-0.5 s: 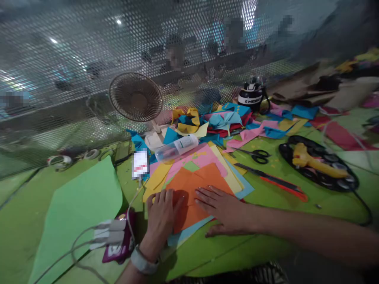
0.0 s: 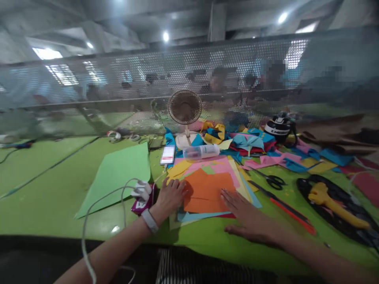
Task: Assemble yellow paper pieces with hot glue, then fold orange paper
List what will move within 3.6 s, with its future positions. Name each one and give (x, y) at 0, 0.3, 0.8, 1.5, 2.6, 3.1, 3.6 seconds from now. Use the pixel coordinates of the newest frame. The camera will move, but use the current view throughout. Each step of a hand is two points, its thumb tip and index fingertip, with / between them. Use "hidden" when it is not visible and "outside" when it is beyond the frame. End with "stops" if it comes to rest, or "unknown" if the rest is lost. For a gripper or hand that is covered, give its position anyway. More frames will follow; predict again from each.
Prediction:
orange paper sheet: (207, 191) (206, 190) (206, 194) (201, 190) (206, 193) (207, 184) (215, 223)
left hand: (184, 189)/(185, 181) (222, 218)/(217, 191) (202, 235)/(195, 198) (201, 236)/(194, 197) (197, 221)/(193, 192) (197, 181)/(197, 173) (214, 212)/(217, 205)
right hand: (227, 230)/(219, 196) (228, 231)/(220, 199) (229, 231)/(221, 198) (194, 200)/(208, 205) (208, 183)/(211, 178) (215, 188)/(215, 180) (232, 211)/(221, 197)

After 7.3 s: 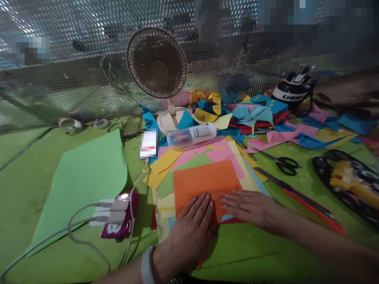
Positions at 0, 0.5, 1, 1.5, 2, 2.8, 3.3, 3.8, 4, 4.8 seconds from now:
orange paper sheet: (206, 188) (206, 188) (207, 188) (207, 188) (207, 187) (207, 187) (207, 188) (206, 189) (207, 190) (208, 199)
left hand: (213, 224)/(216, 205) (208, 224)/(217, 210) (210, 222)/(217, 203) (212, 223)/(218, 205) (212, 220)/(217, 206) (213, 221)/(218, 205) (213, 222)/(218, 206) (220, 241)/(216, 201) (223, 246)/(217, 203) (207, 257)/(201, 207)
right hand: (238, 212)/(222, 211) (240, 213)/(225, 211) (240, 215)/(225, 213) (241, 216)/(225, 215) (241, 216)/(225, 214) (242, 220)/(225, 214) (241, 221)/(225, 213) (235, 217)/(223, 210) (223, 226)/(214, 195) (234, 220)/(229, 187)

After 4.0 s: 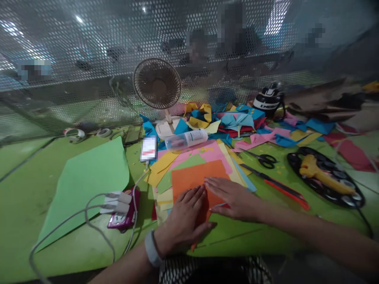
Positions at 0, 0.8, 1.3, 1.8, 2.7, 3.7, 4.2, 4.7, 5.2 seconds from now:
orange paper sheet: (200, 182) (201, 190) (203, 195) (203, 195) (198, 196) (202, 192) (204, 199) (205, 192) (206, 185)
orange and black utility knife: (279, 186) (279, 186) (279, 186) (279, 186) (279, 186) (279, 186) (279, 186) (279, 186) (270, 179)
left hand: (213, 227)/(208, 193) (200, 237)/(195, 197) (221, 184)/(214, 195) (217, 188)/(202, 195) (190, 193)/(175, 202) (191, 191)/(177, 201) (176, 183)/(173, 192) (187, 180)/(183, 187) (208, 198)/(205, 178)
right hand: (214, 210)/(206, 187) (224, 207)/(220, 181) (224, 206)/(220, 181) (224, 206)/(219, 181) (196, 190)/(210, 194) (219, 179)/(224, 177) (220, 199)/(227, 194) (225, 189)/(230, 193) (262, 178)/(264, 171)

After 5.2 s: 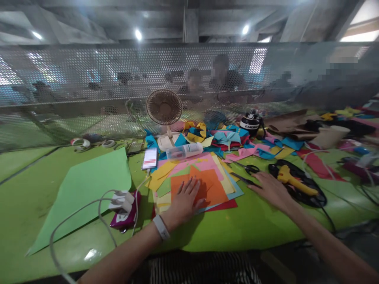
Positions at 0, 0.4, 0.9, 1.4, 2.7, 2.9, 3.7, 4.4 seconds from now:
orange paper sheet: (201, 189) (197, 189) (193, 187) hidden (195, 187) stops
orange and black utility knife: (256, 185) (256, 181) (227, 178) (232, 189) (230, 192) (230, 192) (227, 193) (219, 196)
left hand: (203, 200)/(201, 183) (189, 200)/(198, 191) (198, 209)/(199, 188) unknown
right hand: (249, 184)/(250, 178) (247, 180)/(246, 178) (225, 178)/(216, 174) (227, 191)/(215, 187) (226, 194)/(215, 190) (226, 195)/(215, 191) (219, 197)/(209, 192) (217, 200)/(206, 195)

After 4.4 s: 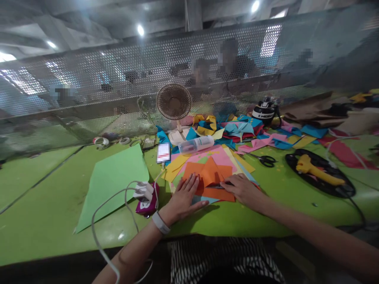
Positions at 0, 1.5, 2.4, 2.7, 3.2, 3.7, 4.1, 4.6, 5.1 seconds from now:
orange and black utility knife: (233, 185) (223, 187) (223, 189) stops
right hand: (231, 189)/(220, 185) (219, 190)/(210, 185) (217, 191)/(206, 187) (218, 191)/(206, 187) (216, 192)/(206, 189) (216, 192)/(207, 188) (216, 193)/(208, 189) stops

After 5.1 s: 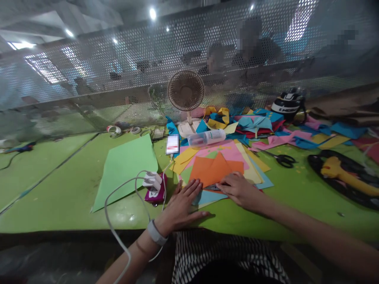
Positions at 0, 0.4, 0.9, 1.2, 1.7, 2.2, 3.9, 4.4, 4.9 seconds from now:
orange paper sheet: (215, 171) (215, 172) (218, 175) (221, 175) (223, 175) (220, 177) stops
orange and black utility knife: (233, 187) (238, 187) (278, 172) (288, 180) stops
left hand: (207, 215)/(205, 184) (206, 209)/(205, 184) (205, 183)/(201, 177) (206, 174)/(205, 176) (213, 175)/(210, 158) (214, 172)/(212, 165) unknown
right hand: (224, 190)/(215, 187) (235, 190)/(225, 185) (271, 171)/(266, 166) (236, 179)/(230, 160) (234, 187)/(225, 173) (261, 143)/(257, 136) (229, 179)/(225, 179) (227, 182)/(223, 181) (224, 180)/(224, 179)

